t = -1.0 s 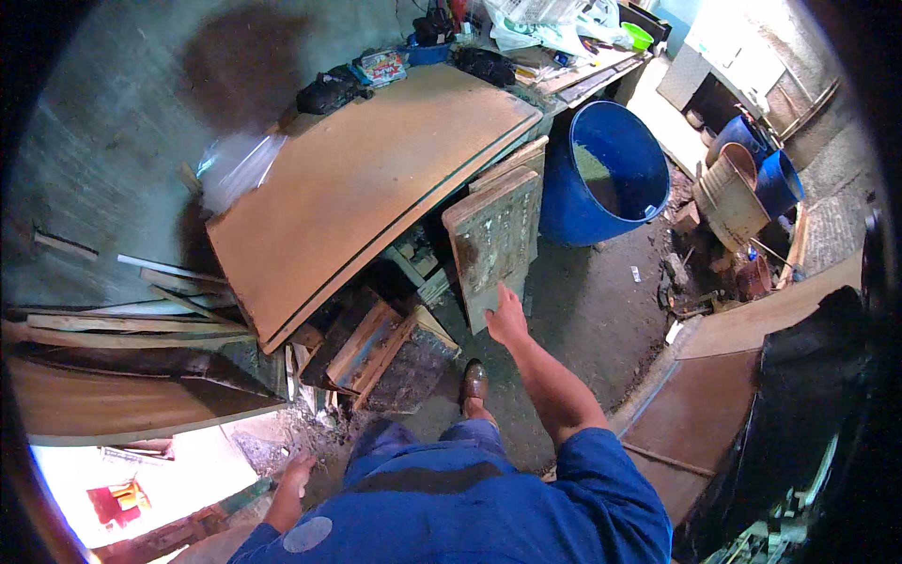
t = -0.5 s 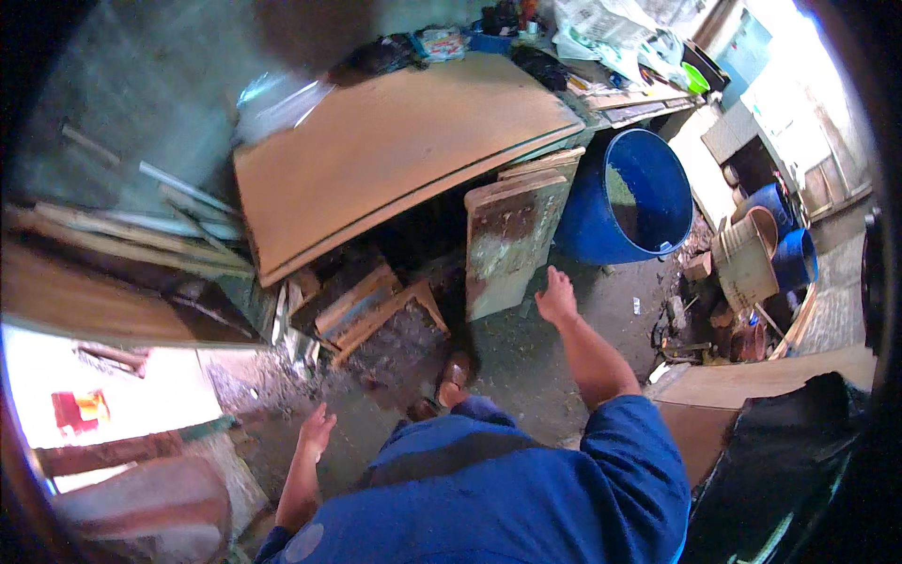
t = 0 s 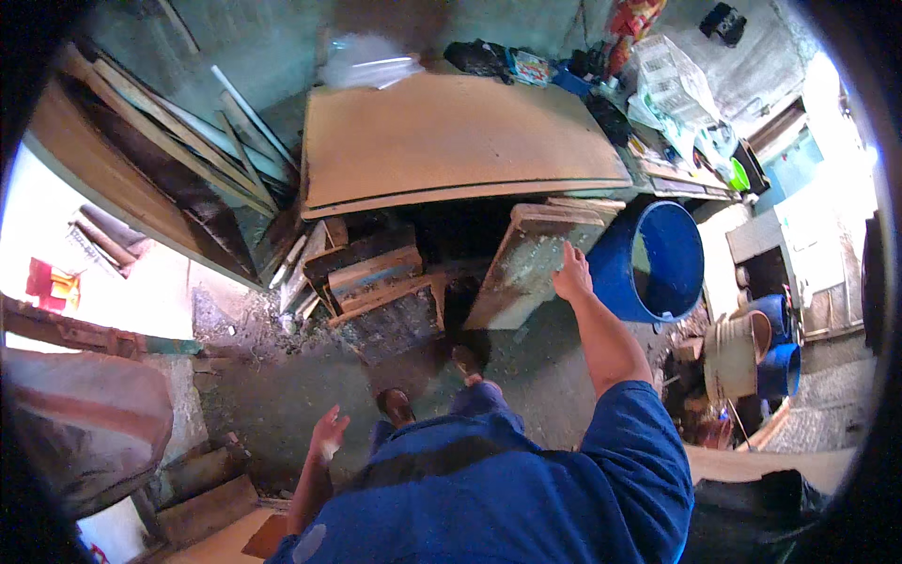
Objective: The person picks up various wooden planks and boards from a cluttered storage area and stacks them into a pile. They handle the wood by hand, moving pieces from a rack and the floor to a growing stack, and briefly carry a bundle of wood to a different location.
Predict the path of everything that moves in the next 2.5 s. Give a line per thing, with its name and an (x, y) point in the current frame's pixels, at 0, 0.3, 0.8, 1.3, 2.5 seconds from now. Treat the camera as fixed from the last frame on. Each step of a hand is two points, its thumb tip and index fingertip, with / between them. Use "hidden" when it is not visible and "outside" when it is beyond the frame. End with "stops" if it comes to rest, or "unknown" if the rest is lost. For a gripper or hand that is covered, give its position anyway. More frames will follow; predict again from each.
worn rectangular wooden boards: (528, 264) (528, 264) (531, 260) (533, 292) (432, 362)
left hand: (346, 418)/(337, 408) (357, 422)/(342, 410) (391, 425)/(373, 418) (426, 382)/(404, 368) (457, 381)/(432, 360)
right hand: (557, 273)/(570, 243) (558, 241)/(571, 210) (563, 244)/(567, 215) (565, 295)/(556, 263) (560, 223)/(570, 202)

